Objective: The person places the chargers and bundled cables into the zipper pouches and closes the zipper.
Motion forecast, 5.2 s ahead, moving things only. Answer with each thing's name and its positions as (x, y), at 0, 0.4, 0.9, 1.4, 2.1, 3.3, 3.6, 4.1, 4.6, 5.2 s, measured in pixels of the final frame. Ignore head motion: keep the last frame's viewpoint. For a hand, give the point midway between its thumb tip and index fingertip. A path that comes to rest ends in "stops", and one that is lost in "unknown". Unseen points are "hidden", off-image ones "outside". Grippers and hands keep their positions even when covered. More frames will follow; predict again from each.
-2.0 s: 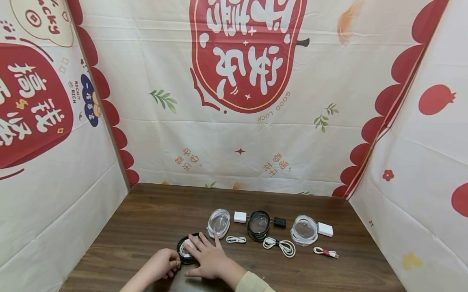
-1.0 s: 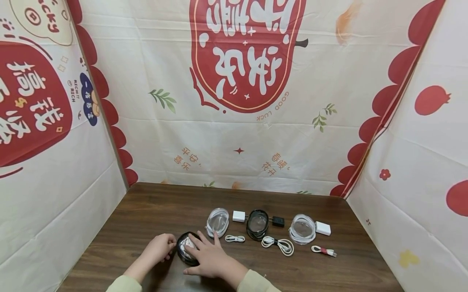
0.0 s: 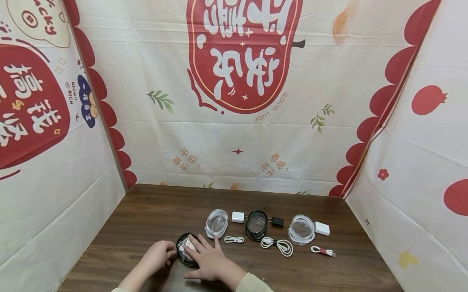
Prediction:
black-rimmed clear zipper pouch: (189, 249) (188, 250) (189, 249) (189, 250) (189, 243) (188, 230) (189, 227) (189, 220) (191, 215) (191, 215)
left hand: (182, 256) (183, 257) (181, 250) (190, 264) (188, 252) (181, 230) (181, 225) (182, 218) (184, 213) (181, 216)
right hand: (190, 260) (189, 262) (197, 250) (203, 250) (201, 251) (202, 253) (211, 253) (224, 249) (237, 247) (240, 241)

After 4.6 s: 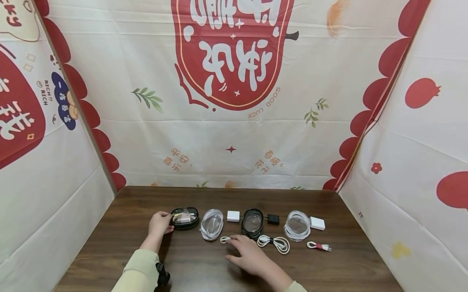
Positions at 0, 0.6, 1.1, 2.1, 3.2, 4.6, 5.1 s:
white-rimmed clear zipper pouch: (211, 224) (211, 224) (211, 224) (210, 226) (198, 247) stops
left hand: (178, 216) (174, 218) (196, 226) (208, 230) (192, 244) (189, 249) (193, 248)
right hand: (233, 249) (237, 242) (232, 237) (228, 234) (222, 245) (211, 255) (210, 255)

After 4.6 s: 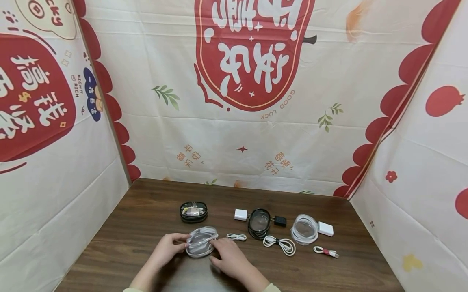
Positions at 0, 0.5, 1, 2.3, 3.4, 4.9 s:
white-rimmed clear zipper pouch: (202, 242) (204, 241) (202, 240) (205, 240) (212, 245) (210, 240)
small bundled white cable: (236, 237) (236, 237) (236, 237) (235, 238) (217, 243) (210, 239)
left hand: (197, 242) (201, 241) (199, 231) (200, 232) (208, 236) (205, 232)
right hand: (217, 250) (217, 249) (217, 250) (249, 242) (231, 244) (240, 231)

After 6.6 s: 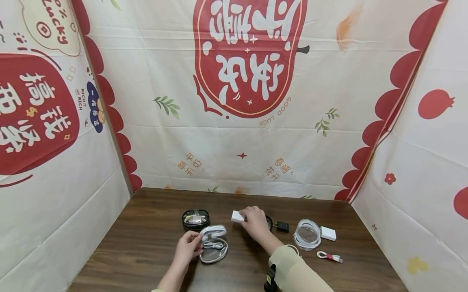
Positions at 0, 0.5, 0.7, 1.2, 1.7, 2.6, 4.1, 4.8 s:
white-rimmed clear zipper pouch: (214, 244) (213, 245) (213, 246) (217, 247) (217, 249) (218, 250) (216, 254) (217, 254)
white charger: (238, 217) (237, 224) (234, 232) (222, 252) (218, 258) (218, 257) hidden hidden
left hand: (209, 236) (208, 236) (209, 237) (213, 238) (215, 239) (214, 243) (215, 247) (213, 249)
right hand: (246, 218) (246, 226) (243, 233) (231, 252) (227, 258) (237, 245) (220, 260) (219, 262)

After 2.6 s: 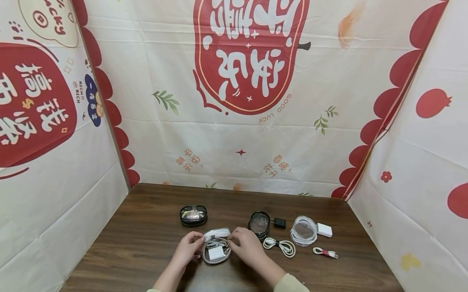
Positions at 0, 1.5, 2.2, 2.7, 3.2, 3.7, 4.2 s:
left hand: (212, 239) (213, 243) (212, 245) (209, 250) (209, 260) (209, 257) (211, 245)
right hand: (235, 241) (218, 256) (217, 258) (217, 258) (217, 258) (219, 257) (218, 253)

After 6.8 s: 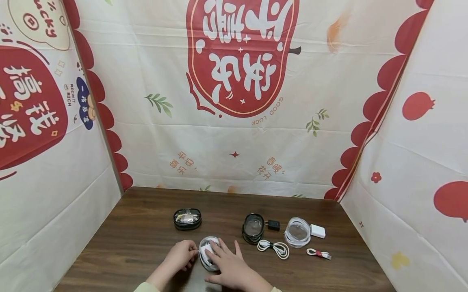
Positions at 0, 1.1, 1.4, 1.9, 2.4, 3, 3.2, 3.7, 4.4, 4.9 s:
left hand: (204, 254) (204, 255) (204, 256) (206, 262) (208, 266) (204, 256) (205, 253) (206, 250) (204, 256) (203, 260)

